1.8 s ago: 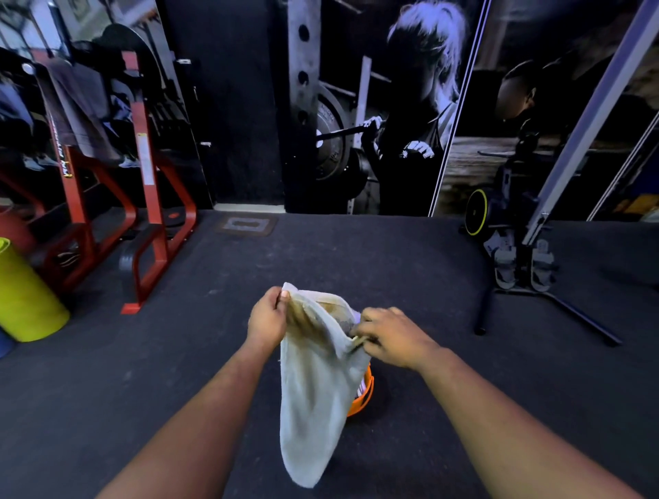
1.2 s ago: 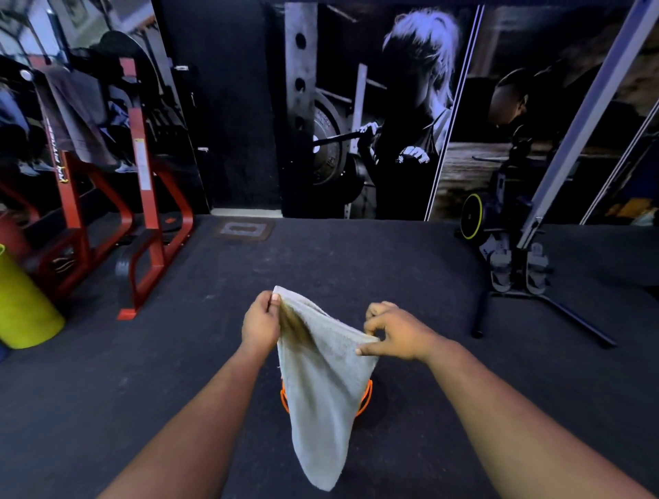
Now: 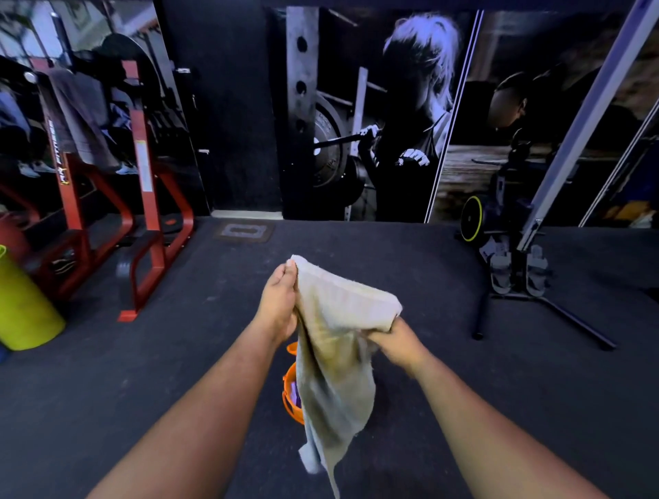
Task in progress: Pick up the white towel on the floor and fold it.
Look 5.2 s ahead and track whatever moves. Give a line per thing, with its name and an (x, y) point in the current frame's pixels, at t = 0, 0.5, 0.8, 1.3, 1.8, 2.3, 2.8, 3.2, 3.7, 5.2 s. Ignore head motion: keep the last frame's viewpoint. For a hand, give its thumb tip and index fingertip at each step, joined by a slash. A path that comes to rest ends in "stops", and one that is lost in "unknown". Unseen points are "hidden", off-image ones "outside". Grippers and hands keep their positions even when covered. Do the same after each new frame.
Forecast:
white towel: (336, 355) (347, 362) (350, 375) (349, 347) (342, 361) (353, 366) (354, 351) (353, 361) (348, 369) (341, 347)
left hand: (298, 262)/(308, 271) (326, 330)/(325, 321) (323, 290)/(326, 287) (307, 278)/(318, 277) (307, 300)/(306, 307) (317, 306)/(320, 301) (303, 302)/(310, 296) (305, 301)/(291, 275) (301, 318)/(304, 304) (314, 314)/(310, 308)
right hand: (358, 337)/(358, 321) (371, 277)/(366, 275) (371, 323)/(365, 325) (373, 323)/(370, 314) (380, 306)/(380, 308) (386, 311)/(387, 305) (390, 316)/(392, 295) (396, 304)/(415, 292) (395, 323)/(391, 298) (376, 314)/(378, 303)

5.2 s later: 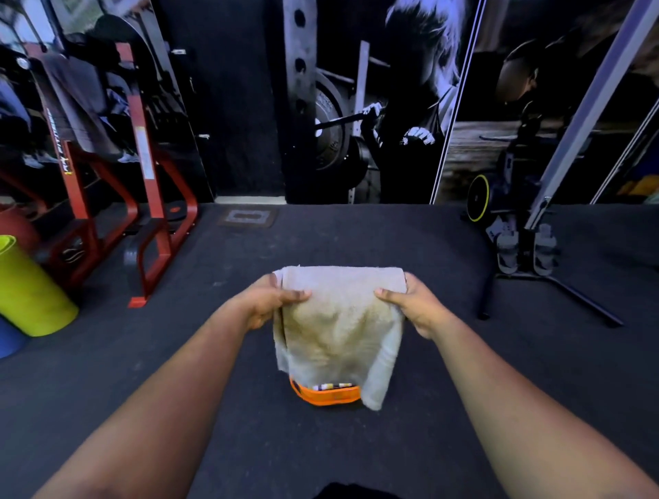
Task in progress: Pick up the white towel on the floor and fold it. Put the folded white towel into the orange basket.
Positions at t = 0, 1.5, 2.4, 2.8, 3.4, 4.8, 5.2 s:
white towel: (339, 326) (336, 327) (337, 358) (339, 334) (331, 365) (332, 372) (332, 372)
left hand: (311, 295)/(307, 289) (288, 299)/(287, 289) (304, 336)/(309, 334) (315, 319)/(319, 317) (309, 379)/(318, 382) (333, 372)/(325, 359) (329, 354)/(319, 344)
right hand: (374, 293)/(376, 283) (379, 313)/(381, 303) (366, 332)/(361, 336) (354, 313)/(355, 322) (360, 371)/(349, 369) (336, 371)/(340, 355) (336, 356)/(341, 343)

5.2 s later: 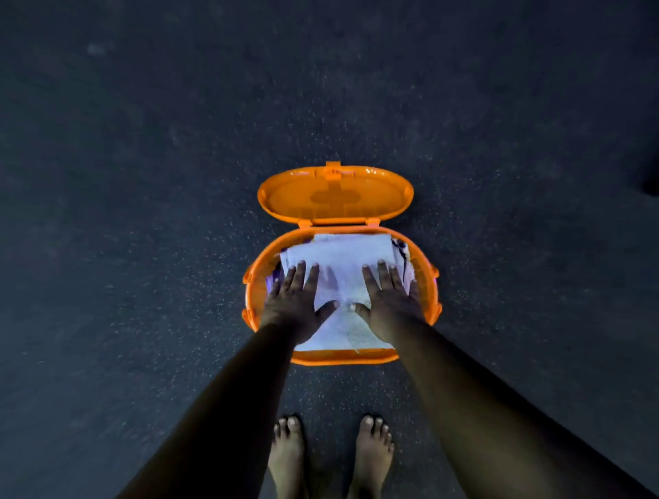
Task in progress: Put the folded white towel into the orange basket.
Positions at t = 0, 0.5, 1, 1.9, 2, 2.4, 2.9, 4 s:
left hand: (336, 300)/(313, 262) outside/(92, 412) unknown
right hand: (354, 301)/(369, 263) outside/(424, 337) unknown

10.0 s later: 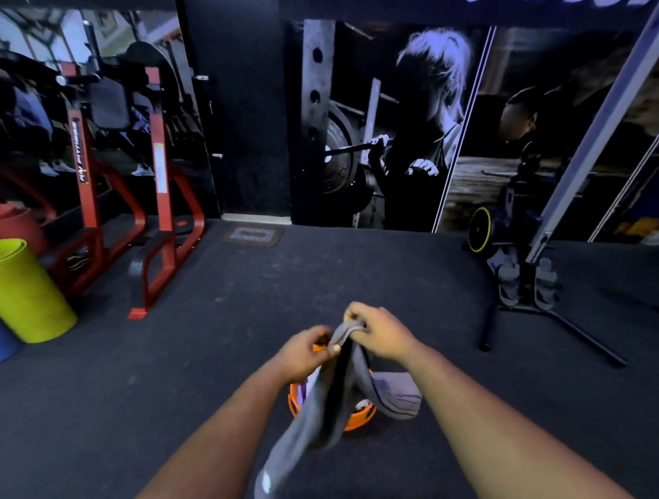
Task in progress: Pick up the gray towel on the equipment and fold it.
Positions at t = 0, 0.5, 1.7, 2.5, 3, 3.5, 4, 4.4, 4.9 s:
gray towel: (335, 396) (349, 371) (372, 379) (376, 385) (380, 393) (362, 395) (353, 370) (372, 338) (382, 363)
left hand: (337, 347)/(334, 345) (331, 305)/(327, 314) (301, 298)/(301, 306) (344, 313)/(344, 319) (356, 315)/(366, 315) (324, 319)/(330, 316) (314, 296)/(318, 295) (365, 298)/(358, 299) (370, 317)/(370, 313)
right hand: (356, 334)/(351, 325) (387, 310)/(380, 308) (427, 338)/(447, 345) (390, 328)/(384, 325) (368, 315)/(370, 317) (380, 328)/(393, 327) (398, 306)/(410, 306) (401, 275)/(411, 257) (384, 280)/(377, 282)

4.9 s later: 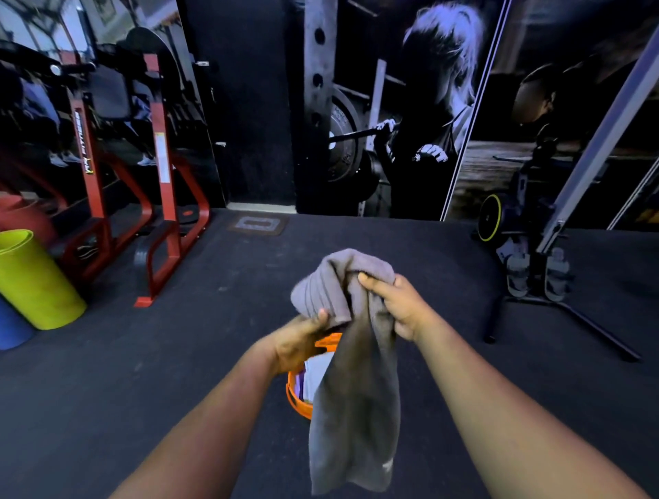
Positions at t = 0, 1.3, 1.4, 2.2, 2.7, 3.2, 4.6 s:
gray towel: (355, 365) (341, 339) (341, 343) (345, 341) (348, 361) (346, 357) (294, 348)
left hand: (340, 318)/(348, 312) (318, 261)/(326, 261) (329, 290)/(333, 288) (314, 285)/(305, 291) (306, 289)/(290, 298) (312, 299)/(307, 278) (278, 307)/(281, 310)
right hand: (361, 277)/(355, 279) (364, 310)/(363, 306) (376, 291)/(374, 289) (395, 281)/(405, 280) (399, 301)/(396, 282) (403, 304)/(408, 286) (340, 321)/(339, 323)

